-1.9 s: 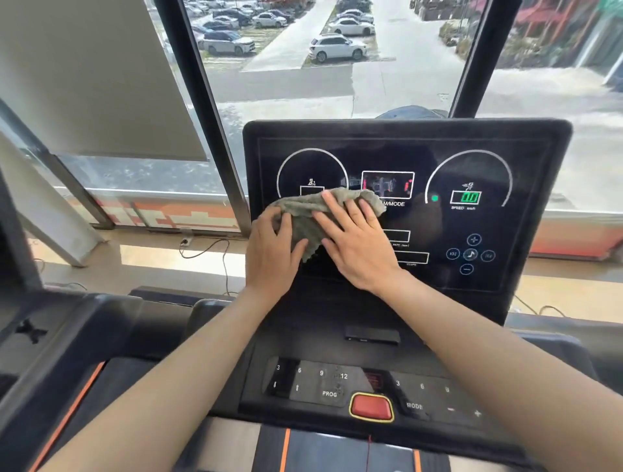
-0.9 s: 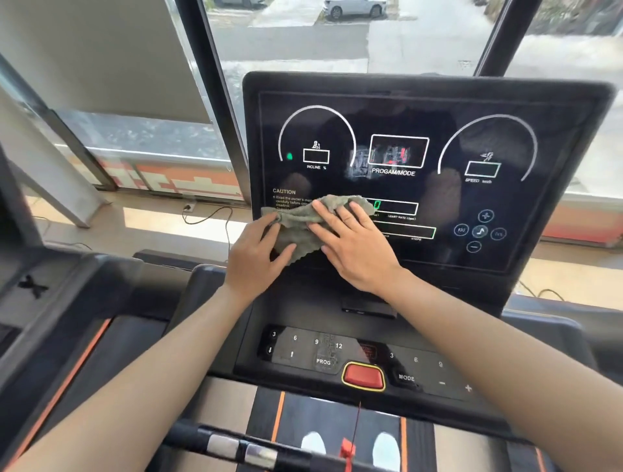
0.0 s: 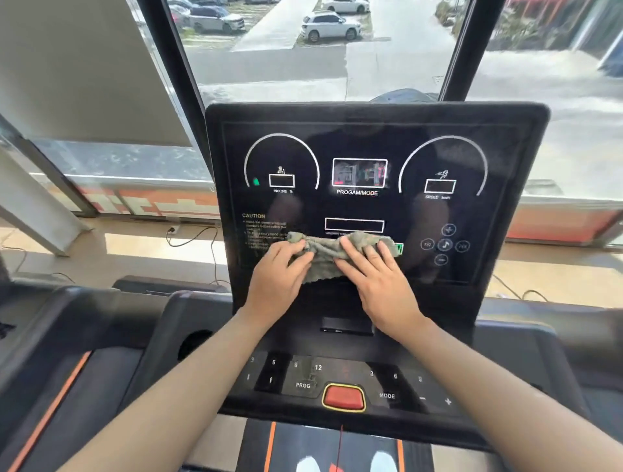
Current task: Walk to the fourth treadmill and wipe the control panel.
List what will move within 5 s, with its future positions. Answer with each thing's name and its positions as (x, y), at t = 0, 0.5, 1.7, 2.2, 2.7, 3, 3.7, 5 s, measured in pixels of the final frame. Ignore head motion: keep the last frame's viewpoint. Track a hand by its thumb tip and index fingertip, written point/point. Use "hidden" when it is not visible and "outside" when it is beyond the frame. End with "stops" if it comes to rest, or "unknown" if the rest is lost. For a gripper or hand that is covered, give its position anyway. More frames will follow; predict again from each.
grey-green cleaning cloth: (334, 253) (374, 203) (322, 134) (312, 182) (454, 203) (431, 217) (290, 239) (324, 284)
left hand: (303, 258)/(303, 248) (342, 212)/(338, 198) (295, 164)/(291, 132) (283, 207)/(281, 186) (418, 209)/(422, 200) (397, 210)/(396, 211) (265, 247)/(261, 237) (294, 287)/(294, 282)
right hand: (364, 279)/(342, 258) (388, 229)/(385, 199) (328, 169)/(325, 129) (327, 213)/(322, 177) (492, 216)/(487, 207) (469, 219)/(464, 219) (322, 237)/(316, 236) (353, 296)/(351, 294)

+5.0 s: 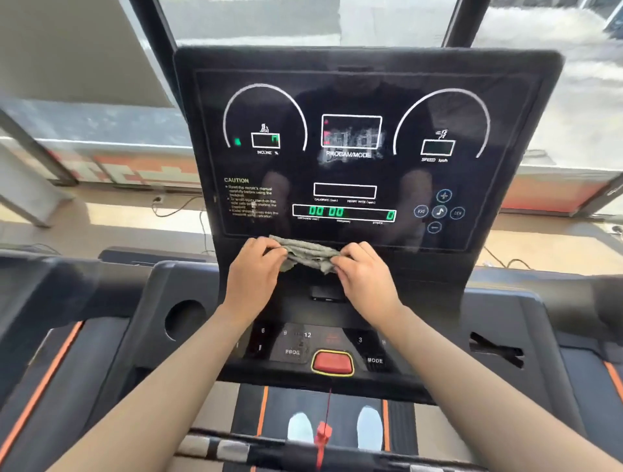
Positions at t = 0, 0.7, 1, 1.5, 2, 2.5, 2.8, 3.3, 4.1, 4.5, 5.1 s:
grey-green cleaning cloth: (310, 254) (252, 300) (271, 311) (253, 306) (254, 360) (264, 304) (299, 322) (389, 335) (376, 340) (403, 353) (322, 363)
left hand: (279, 257)/(278, 252) (236, 314)/(243, 300) (259, 320)/(261, 314) (235, 313)/(240, 308) (238, 367)/(241, 365) (243, 308)/(245, 305) (279, 328)/(281, 325) (371, 340)/(373, 338) (353, 370)/(357, 367) (396, 377)/(397, 373) (302, 378)/(304, 373)
right hand: (340, 265)/(337, 263) (276, 318)/(260, 302) (304, 330)/(286, 317) (283, 325)/(268, 315) (292, 378)/(272, 370) (298, 318)/(284, 310) (336, 331)/(320, 325) (426, 345)/(413, 336) (369, 372)/(362, 351) (417, 364)/(416, 367) (337, 385)/(330, 376)

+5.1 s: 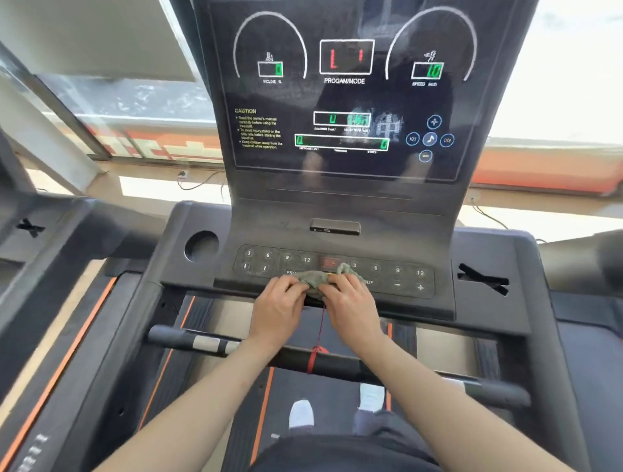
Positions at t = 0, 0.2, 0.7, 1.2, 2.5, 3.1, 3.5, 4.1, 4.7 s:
grey-green cleaning cloth: (319, 281) (321, 281) (319, 278) (352, 283) (272, 257) (281, 291) (255, 276) (258, 225) (295, 260)
left hand: (300, 291)/(303, 289) (306, 293)/(310, 287) (303, 289)/(304, 285) (330, 298)/(337, 287) (250, 291)/(253, 269) (264, 320)/(264, 299) (241, 288)/(235, 271) (241, 240)/(239, 219) (277, 269)/(279, 260)
right hand: (332, 302)/(325, 293) (341, 295)/(336, 290) (330, 298)/(323, 280) (372, 299)/(365, 288) (281, 275)/(277, 252) (308, 329)/(292, 299) (277, 305)/(262, 282) (278, 241)/(261, 220) (318, 266)/(302, 257)

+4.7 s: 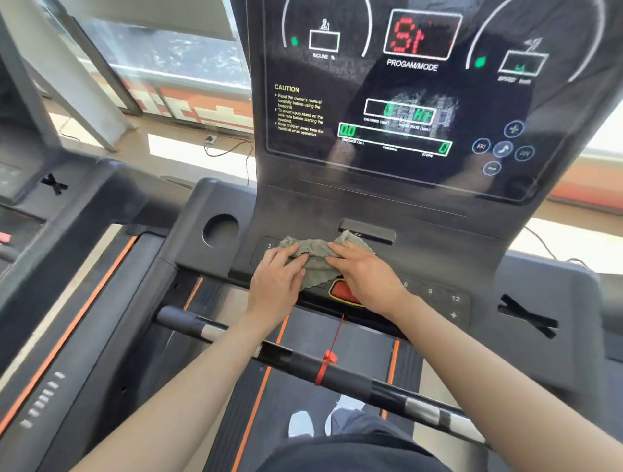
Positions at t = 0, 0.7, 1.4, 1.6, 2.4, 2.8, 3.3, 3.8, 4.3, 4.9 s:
grey-green cleaning cloth: (320, 260) (443, 307) (463, 247) (460, 272) (423, 224) (343, 209) (411, 223) (366, 215) (459, 236) (366, 193)
left hand: (300, 268)/(303, 257) (420, 306)/(425, 299) (425, 259)/(449, 236) (427, 295)/(447, 280) (320, 226)/(327, 206) (317, 230)/(326, 208) (316, 230)/(327, 207) (315, 230)/(324, 208) (314, 232)/(324, 210) (302, 229)/(291, 200)
right hand: (344, 270)/(328, 258) (468, 339)/(456, 316) (455, 274)/(475, 243) (453, 298)/(461, 275) (437, 230)/(434, 227) (352, 222)/(356, 218) (407, 232)/(414, 225) (378, 229)/(375, 209) (462, 245)/(472, 228) (373, 206)/(372, 186)

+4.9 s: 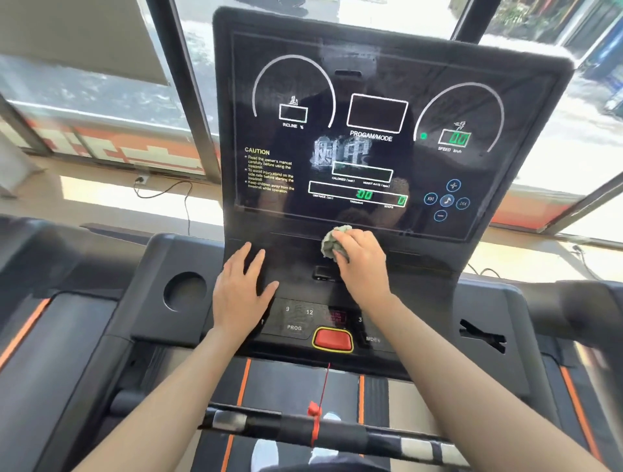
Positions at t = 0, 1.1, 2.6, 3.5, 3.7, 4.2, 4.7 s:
grey-green cleaning cloth: (334, 242) (320, 242) (421, 303) (435, 333) (385, 312) (393, 313) (290, 315)
left hand: (273, 282)/(258, 254) (265, 286)/(257, 260) (281, 301)/(279, 282) (317, 308)/(318, 293) (314, 310)/(315, 291) (289, 314)/(288, 294) (276, 327)/(279, 310)
right hand: (342, 254)/(339, 236) (328, 248)/(326, 232) (421, 321)/(424, 305) (433, 346)/(429, 341) (378, 328)/(373, 321) (394, 321)/(388, 315) (299, 332)/(286, 313)

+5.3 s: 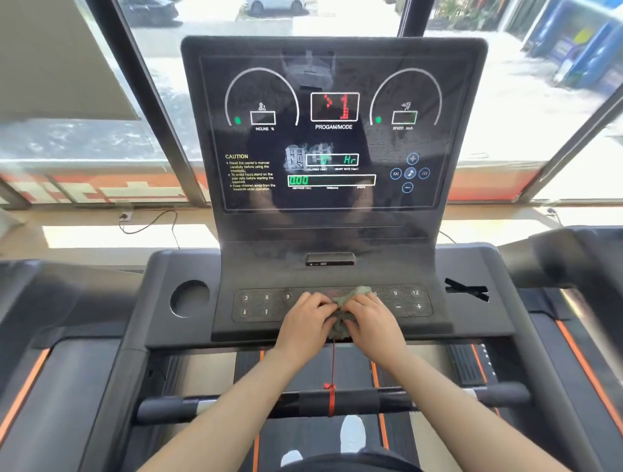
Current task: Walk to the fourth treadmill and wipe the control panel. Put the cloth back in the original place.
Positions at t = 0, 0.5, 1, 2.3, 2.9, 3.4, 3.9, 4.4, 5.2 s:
grey-green cleaning cloth: (343, 309) (344, 320) (397, 329) (281, 336) (197, 378) outside outside hidden hidden
left hand: (333, 320)/(334, 308) (331, 320)/(332, 316) (369, 349)/(374, 323) (260, 340)/(260, 337) (182, 394)/(177, 381) outside outside unknown
right hand: (351, 324)/(345, 316) (349, 327)/(344, 323) (412, 341)/(406, 336) (308, 344)/(292, 332) (220, 375)/(218, 365) outside outside unknown

